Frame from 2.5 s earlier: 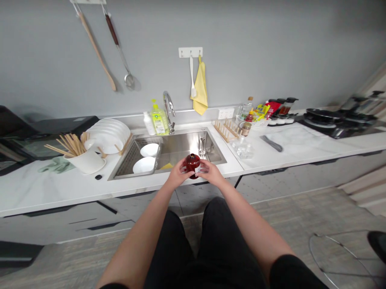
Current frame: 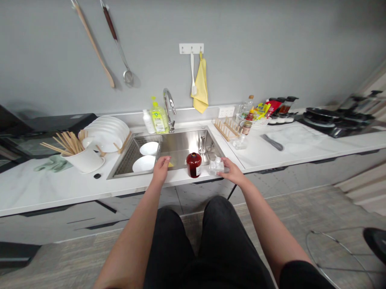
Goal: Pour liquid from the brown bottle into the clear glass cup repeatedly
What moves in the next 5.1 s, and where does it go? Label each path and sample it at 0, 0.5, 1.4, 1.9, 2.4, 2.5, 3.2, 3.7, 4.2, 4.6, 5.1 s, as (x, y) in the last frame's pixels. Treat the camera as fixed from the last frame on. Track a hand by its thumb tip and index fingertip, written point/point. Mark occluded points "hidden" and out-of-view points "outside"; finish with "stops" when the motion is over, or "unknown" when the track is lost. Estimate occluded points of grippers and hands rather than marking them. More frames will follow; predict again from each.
brown bottle: (194, 165) (193, 163) (168, 163) stops
clear square glass bottle: (217, 167) (211, 167) (202, 169) stops
white pump dispenser top: (218, 161) (212, 160) (202, 162) (203, 162) (203, 162) (203, 162) hidden hidden hidden hidden hidden
left hand: (169, 158)/(171, 158) (200, 172)/(188, 153) (196, 175)/(194, 169) (202, 165)/(208, 161) (201, 164)/(206, 162) (201, 164)/(207, 162) (204, 164)/(200, 162) (208, 163)/(201, 160) stops
right hand: (217, 173)/(218, 160) (212, 173)/(212, 160) (203, 176)/(202, 160) stops

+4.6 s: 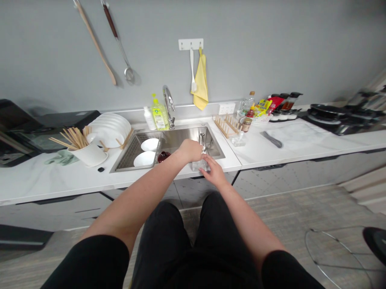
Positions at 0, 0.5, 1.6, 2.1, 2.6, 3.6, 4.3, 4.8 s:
left hand: (205, 156)/(197, 154) (205, 158)/(199, 156) (204, 157)/(197, 156) (200, 157)/(199, 155) (200, 155)/(197, 152) stops

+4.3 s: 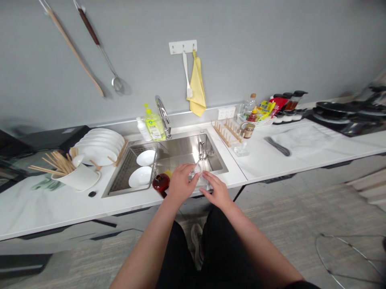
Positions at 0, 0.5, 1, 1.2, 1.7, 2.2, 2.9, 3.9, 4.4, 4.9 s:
white pump dispenser top: (197, 169) (196, 171) (194, 169) (192, 169) (147, 169) (68, 209) stops
left hand: (198, 172)/(198, 168) (198, 174)/(198, 171) (194, 174)/(194, 170) (192, 174)/(192, 169) (147, 175)/(141, 170) (77, 210)/(65, 213) (74, 211)/(67, 212) (70, 208)/(68, 213) (64, 209)/(55, 208) (128, 208)/(124, 200)

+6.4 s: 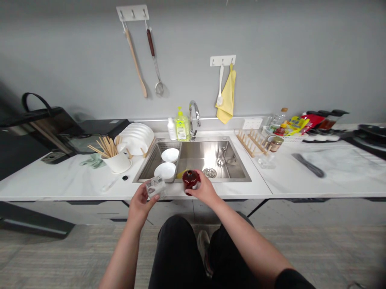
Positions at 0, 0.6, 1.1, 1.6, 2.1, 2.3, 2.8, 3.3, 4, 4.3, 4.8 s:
brown bottle: (191, 181) (216, 162) (210, 159) (210, 160) (209, 162) (209, 163) (208, 164) stops
clear square glass bottle: (155, 187) (184, 165) (193, 159) stops
left hand: (159, 194)/(152, 181) (186, 170)/(181, 161) (196, 163)/(190, 154) (196, 164)/(192, 155) (197, 165)/(194, 154) stops
right hand: (187, 191)/(193, 170) (212, 167)/(220, 152) (208, 165)/(211, 153) (209, 167)/(210, 155) (209, 168)/(210, 155) (209, 168)/(209, 156) (209, 169)/(208, 157) (208, 170)/(208, 158) (208, 171)/(207, 158) stops

